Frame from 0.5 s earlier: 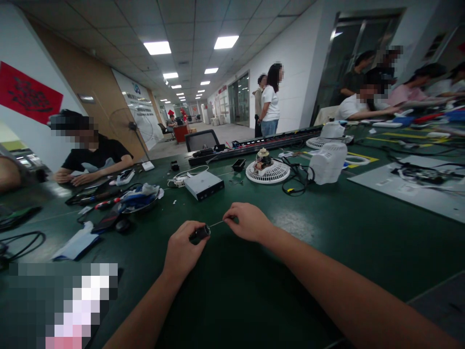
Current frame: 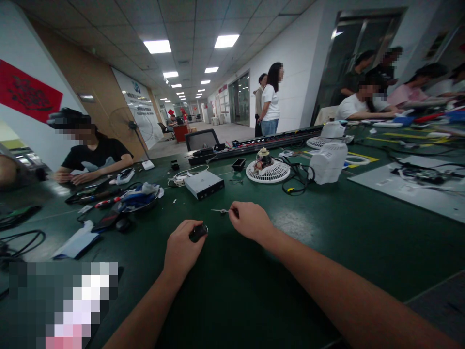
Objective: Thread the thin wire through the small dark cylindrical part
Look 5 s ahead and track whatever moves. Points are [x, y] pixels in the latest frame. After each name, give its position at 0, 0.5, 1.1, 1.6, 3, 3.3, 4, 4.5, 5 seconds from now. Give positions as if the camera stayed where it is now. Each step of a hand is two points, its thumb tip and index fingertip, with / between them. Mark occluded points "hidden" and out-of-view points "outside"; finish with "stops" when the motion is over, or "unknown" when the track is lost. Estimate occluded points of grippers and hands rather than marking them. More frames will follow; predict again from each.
thin metal-shaft screwdriver: [228, 211] [223, 211] [234, 202] [220, 209] [224, 209] [222, 217] [224, 219] stops
small round metal-rimmed cap: [222, 212] hidden hidden [213, 226] [207, 224] [204, 224] [207, 227] stops
right hand: [231, 211]/[232, 215] [225, 212]/[218, 209] [230, 208]/[225, 212] [218, 224]/[215, 221] [226, 213]/[223, 211] [226, 216]/[221, 217] [228, 218]/[224, 219] stops

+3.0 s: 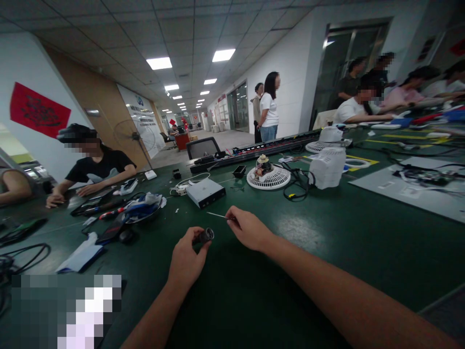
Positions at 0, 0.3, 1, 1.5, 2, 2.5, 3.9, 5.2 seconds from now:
small dark cylindrical part: [203, 238] [200, 239] [203, 241] [204, 241] [204, 242] [206, 238] [209, 245] [206, 243]
thin metal-shaft screwdriver: [226, 217] [224, 226] [226, 228] [226, 228] [227, 229] [231, 215] [218, 230] [223, 222]
left hand: [207, 241]/[205, 233] [206, 241]/[204, 234] [207, 244]/[207, 235] [207, 245]/[208, 233] [208, 246]/[208, 234] [206, 243]/[208, 231] [215, 248]/[213, 239] [211, 245]/[209, 236]
right hand: [228, 222]/[225, 220] [228, 225]/[223, 225] [230, 227]/[226, 228] [231, 227]/[227, 228] [230, 229]/[228, 231] [232, 223]/[232, 219] [218, 235]/[215, 235] [226, 225]/[222, 224]

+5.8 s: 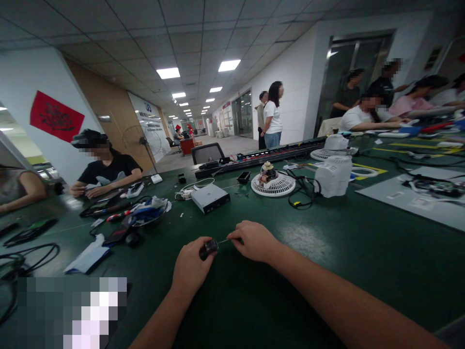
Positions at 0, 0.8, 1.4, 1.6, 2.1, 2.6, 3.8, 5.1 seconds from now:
right hand: [234, 241]/[227, 240] [233, 244]/[229, 244] [233, 241]/[229, 242] [232, 244]/[229, 244] [232, 241]/[228, 242] [231, 244]/[227, 246] [224, 254]/[227, 239] [222, 246]/[224, 243]

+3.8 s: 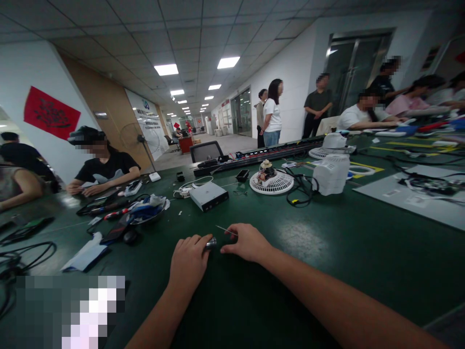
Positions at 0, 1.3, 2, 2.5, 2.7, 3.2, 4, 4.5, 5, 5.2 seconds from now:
thin metal-shaft screwdriver: [229, 231] [227, 230] [224, 236] [225, 229] [228, 230] [226, 238] [228, 237] [234, 224] [222, 238] [227, 230]
small round metal-rimmed cap: hidden [219, 242] [220, 250] [217, 242] [210, 239] [213, 242] [214, 241] [215, 249] [217, 246] [217, 244]
left hand: [206, 247]/[212, 237] [216, 253]/[217, 238] [213, 255]/[221, 244] [214, 249]/[215, 239] [207, 245]/[207, 236] [210, 248]/[211, 237] [208, 248]/[211, 237] [205, 248]/[208, 237] [205, 246]/[204, 239] [208, 248]/[208, 237]
right hand: [222, 252]/[226, 237] [221, 244]/[222, 240] [220, 256]/[222, 245] [225, 233]/[223, 238] [232, 232]/[226, 233] [230, 239]/[223, 238] [232, 238]/[227, 239] [237, 227]/[236, 230] [221, 247]/[221, 244] [223, 239]/[223, 236]

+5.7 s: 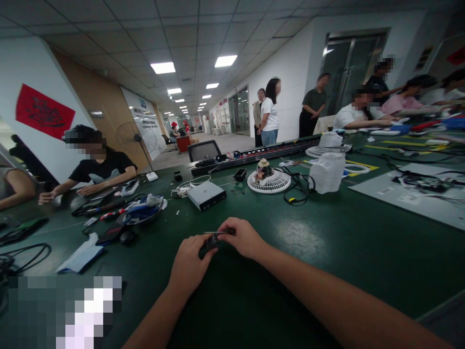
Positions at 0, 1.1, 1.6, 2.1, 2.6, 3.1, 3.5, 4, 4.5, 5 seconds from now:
thin metal-shaft screwdriver: [222, 233] [220, 228] [223, 230] [223, 230] [222, 236] [230, 227] [228, 224] [224, 226] [223, 231] [220, 227]
small round metal-rimmed cap: [216, 239] [212, 238] [207, 237] [209, 239] [214, 242] [215, 241] [216, 241] [218, 240] [217, 250] [217, 245]
left hand: [213, 249]/[215, 236] [208, 245]/[209, 234] [205, 243]/[205, 235] [203, 244]/[205, 234] [203, 245]/[206, 235] [200, 246]/[203, 236] [209, 247]/[210, 237] [216, 250]/[216, 239] [214, 255]/[216, 245] [214, 250]/[216, 240]
right hand: [219, 238]/[217, 235] [221, 231]/[219, 226] [225, 230]/[220, 230] [226, 231]/[221, 232] [225, 238]/[220, 238] [224, 243]/[229, 234] [221, 238]/[224, 238] [220, 239]/[217, 237] [219, 251]/[221, 242] [218, 247]/[216, 240]

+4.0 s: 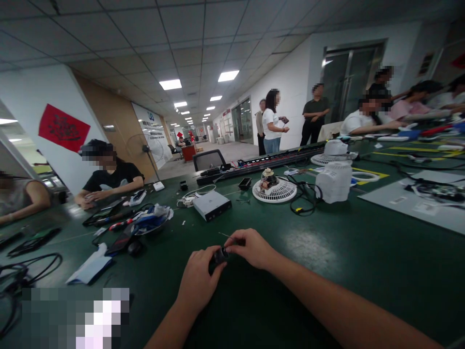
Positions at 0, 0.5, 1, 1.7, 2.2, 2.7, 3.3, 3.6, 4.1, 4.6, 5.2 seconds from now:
thin metal-shaft screwdriver: [230, 238] [230, 243] [227, 239] [229, 247] [231, 231] [229, 242] [232, 244] [233, 246] [234, 248] [234, 247] [234, 230]
small round metal-rimmed cap: [225, 252] [224, 262] [224, 257] [224, 262] [218, 250] [218, 250] [218, 253] [218, 253] [221, 254] [226, 246] [231, 236]
left hand: [223, 263]/[223, 251] [221, 267]/[223, 257] [221, 263]/[223, 252] [220, 268]/[224, 256] [216, 259]/[215, 249] [216, 258]/[214, 249] [214, 259]/[215, 249] [215, 260]/[216, 250] [214, 260]/[216, 249] [214, 260]/[216, 248] [210, 259]/[213, 247]
right hand: [227, 250]/[224, 248] [226, 264]/[228, 255] [225, 259]/[223, 252] [224, 266]/[224, 256] [232, 239]/[228, 236] [234, 244]/[229, 245] [237, 246]/[232, 247] [237, 248]/[232, 249] [238, 250]/[234, 251] [239, 248]/[234, 249] [234, 232]/[229, 225]

